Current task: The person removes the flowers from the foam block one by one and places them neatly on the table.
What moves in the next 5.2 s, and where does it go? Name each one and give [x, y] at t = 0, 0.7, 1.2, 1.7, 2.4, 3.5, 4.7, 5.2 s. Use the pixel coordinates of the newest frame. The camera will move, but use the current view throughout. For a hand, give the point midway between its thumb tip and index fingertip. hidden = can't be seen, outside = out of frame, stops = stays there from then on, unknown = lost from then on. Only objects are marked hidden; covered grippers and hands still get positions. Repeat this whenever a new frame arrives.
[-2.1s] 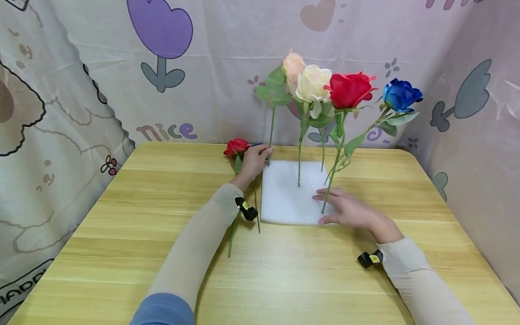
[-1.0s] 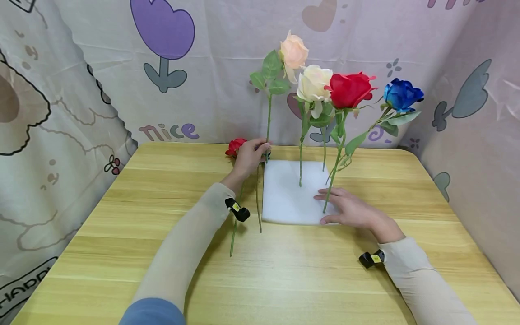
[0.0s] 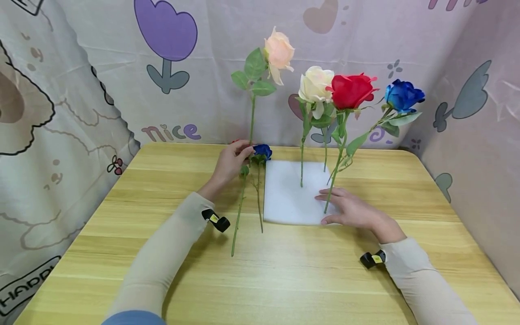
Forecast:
peach rose: [255, 89] [242, 95] [230, 102] [218, 115] [207, 135] [210, 168] [210, 181] [210, 181]
left hand: [248, 146] [233, 156] [225, 166] [215, 180] [204, 194] [197, 218] stops

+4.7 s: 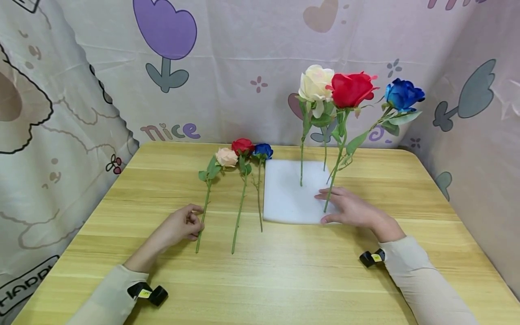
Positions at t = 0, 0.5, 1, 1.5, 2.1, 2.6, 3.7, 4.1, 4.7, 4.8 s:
left hand: [196, 219] [196, 217] [198, 211] [206, 206] [226, 193] [242, 184] [271, 167] [281, 164] [292, 164] [294, 165]

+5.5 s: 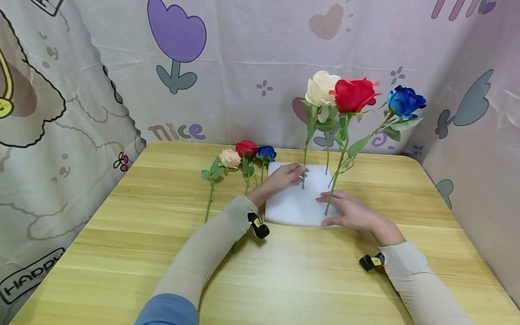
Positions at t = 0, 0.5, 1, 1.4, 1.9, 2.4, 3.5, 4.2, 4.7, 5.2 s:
cream white rose: [313, 120] [316, 120] [315, 120] [316, 119] [317, 115] [317, 112] [305, 108] [294, 111] [283, 116] [264, 119]
left hand: [303, 169] [305, 170] [304, 173] [304, 173] [303, 170] [303, 169] [285, 167] [267, 168] [249, 169] [230, 174]

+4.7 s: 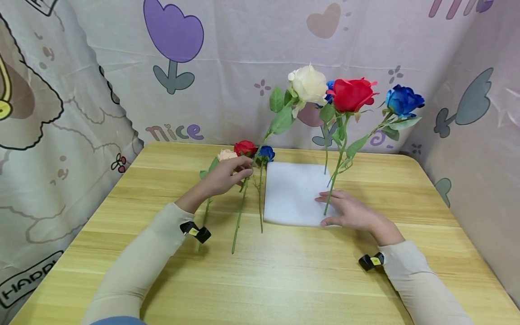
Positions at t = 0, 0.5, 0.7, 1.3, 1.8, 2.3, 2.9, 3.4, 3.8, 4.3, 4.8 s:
cream white rose: [282, 116] [263, 119] [252, 122] [225, 131] [206, 142] [194, 157] [191, 166] [192, 170] [195, 175] [195, 177] [194, 179]
left hand: [248, 169] [229, 174] [221, 178] [200, 186] [186, 195] [176, 205] [172, 210] stops

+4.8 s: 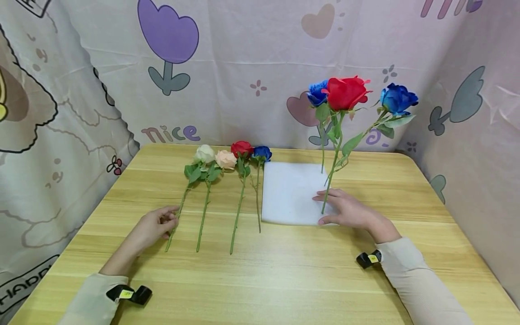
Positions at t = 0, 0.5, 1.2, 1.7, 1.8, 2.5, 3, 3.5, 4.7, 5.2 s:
left hand: [171, 216] [171, 214] [170, 209] [189, 204] [195, 204] [234, 198] [260, 191] [282, 186] [313, 192] [324, 197]

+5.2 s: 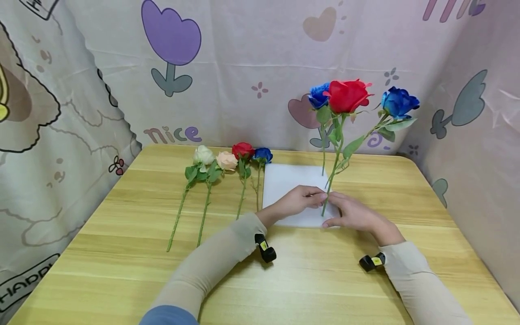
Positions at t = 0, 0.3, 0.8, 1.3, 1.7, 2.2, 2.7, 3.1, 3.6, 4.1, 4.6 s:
large red rose: [340, 131] [344, 130] [345, 129] [344, 127] [346, 128] [346, 128] [346, 128] [346, 127] [346, 125] [346, 109] [337, 107]

